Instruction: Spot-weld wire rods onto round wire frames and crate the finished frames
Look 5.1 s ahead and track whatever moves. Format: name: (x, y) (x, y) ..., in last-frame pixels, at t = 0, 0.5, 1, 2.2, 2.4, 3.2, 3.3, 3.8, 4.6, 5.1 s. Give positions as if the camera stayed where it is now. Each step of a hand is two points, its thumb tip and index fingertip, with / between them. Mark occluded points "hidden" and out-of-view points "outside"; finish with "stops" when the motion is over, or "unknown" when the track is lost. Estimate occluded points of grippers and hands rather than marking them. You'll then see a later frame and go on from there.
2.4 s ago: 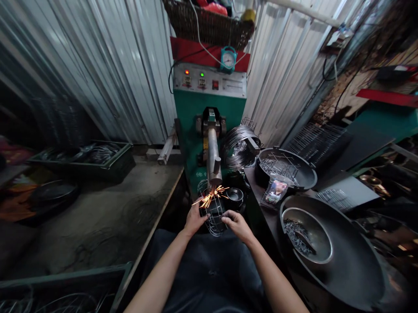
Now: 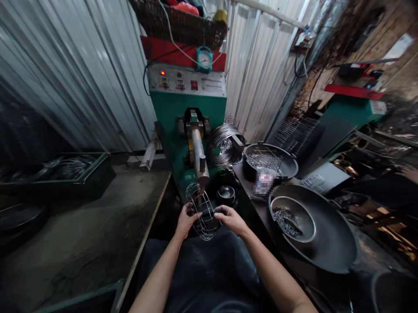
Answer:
round wire rack with double rim: (202, 212) (201, 210) (202, 209) (201, 210) (202, 209) (202, 206) (202, 208) (201, 209) (196, 204) (195, 205)
left hand: (201, 212)/(193, 203) (201, 209)/(193, 202) (201, 207)/(195, 201) (198, 207)/(198, 206) (197, 206)/(198, 206) (196, 202)/(199, 203) stops
right hand: (214, 214)/(213, 213) (213, 212)/(212, 213) (212, 207)/(212, 209) (211, 211)/(211, 212) (210, 205)/(210, 206) (208, 200)/(208, 203) (208, 200)/(208, 203) (210, 206)/(210, 207) (214, 209)/(213, 197) (209, 208)/(205, 202)

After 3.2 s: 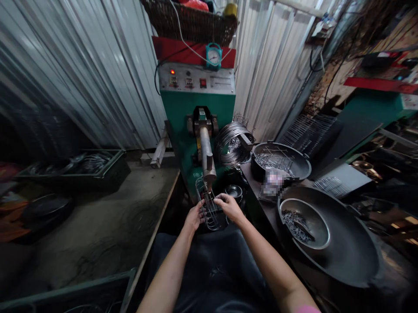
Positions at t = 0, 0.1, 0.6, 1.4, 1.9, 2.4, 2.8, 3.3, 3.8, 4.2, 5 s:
left hand: (202, 201)/(205, 202) (202, 202)/(205, 202) (202, 200)/(204, 207) (201, 201)/(200, 206) (200, 203)/(199, 207) (199, 201)/(200, 206) (201, 201)/(203, 204) (200, 202)/(204, 209) (207, 220)/(203, 203) (209, 218)/(203, 201) (209, 214)/(202, 197)
right hand: (214, 200)/(214, 203) (214, 200)/(214, 203) (216, 206)/(216, 207) (220, 209)/(219, 196) (215, 208)/(211, 202) (220, 204)/(217, 199) (217, 201)/(213, 202) (218, 211)/(217, 212) (221, 221)/(220, 221) (219, 209)/(218, 210) (215, 199)/(214, 200)

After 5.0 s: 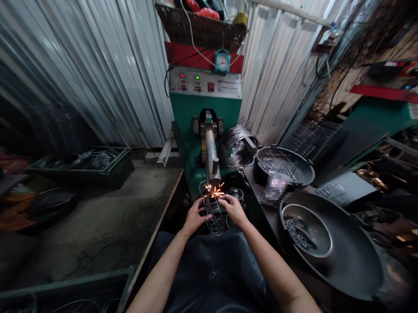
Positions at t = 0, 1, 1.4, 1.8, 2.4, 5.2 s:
round wire rack with double rim: (213, 209) (214, 209) (214, 207) (213, 209) (212, 206) outside
left hand: (211, 214)/(205, 198) (211, 208)/(205, 198) (210, 204)/(205, 197) (209, 206)/(204, 198) (205, 200)/(204, 199) outside
right hand: (218, 200)/(217, 200) (221, 207)/(220, 207) (218, 199)/(218, 200) (224, 212)/(224, 213) (217, 197)/(217, 199) unknown

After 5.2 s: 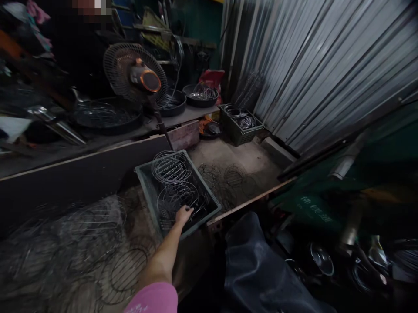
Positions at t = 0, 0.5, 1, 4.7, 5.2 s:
round wire frame with crossbars: (178, 203) (181, 205) (289, 275) hidden hidden
left hand: (194, 208)/(191, 209) (188, 204)/(183, 209) outside/(261, 298) unknown

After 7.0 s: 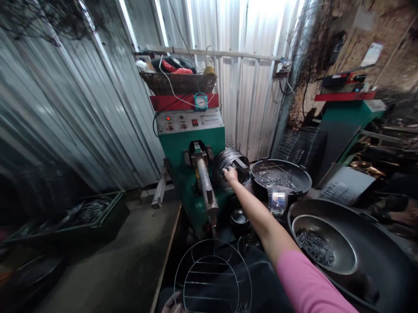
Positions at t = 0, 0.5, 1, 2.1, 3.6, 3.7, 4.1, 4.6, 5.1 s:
round wire frame with crossbars: hidden hidden (241, 286) (254, 288) hidden (219, 309) (227, 300) (233, 286) (228, 270)
single wire ring: (231, 167) (247, 169) (294, 194) (257, 285) hidden (218, 301) (225, 286) (232, 276) (228, 262)
right hand: (223, 170)/(223, 171) (265, 157)/(262, 156) (324, 184)/(319, 183) (258, 237)/(253, 234) (184, 284)/(178, 271) unknown

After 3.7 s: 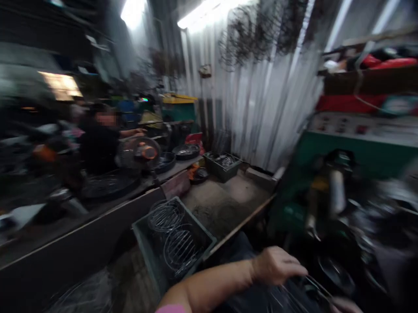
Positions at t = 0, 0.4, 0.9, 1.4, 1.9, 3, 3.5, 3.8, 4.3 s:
round wire frame with crossbars: (297, 296) (309, 302) (320, 304) (320, 288) (315, 262) (312, 250) (311, 247) (312, 249) (311, 253)
single wire ring: (299, 290) (312, 292) (323, 297) (323, 282) (317, 256) (314, 245) (313, 242) (316, 245) (317, 247)
left hand: (291, 274)/(306, 276) (292, 302)/(294, 285) (294, 288)/(298, 284) (302, 281)/(307, 279) (302, 260)/(302, 258) (302, 247)/(304, 245) (302, 245)/(304, 244) (302, 245)/(304, 244) (301, 248)/(299, 235)

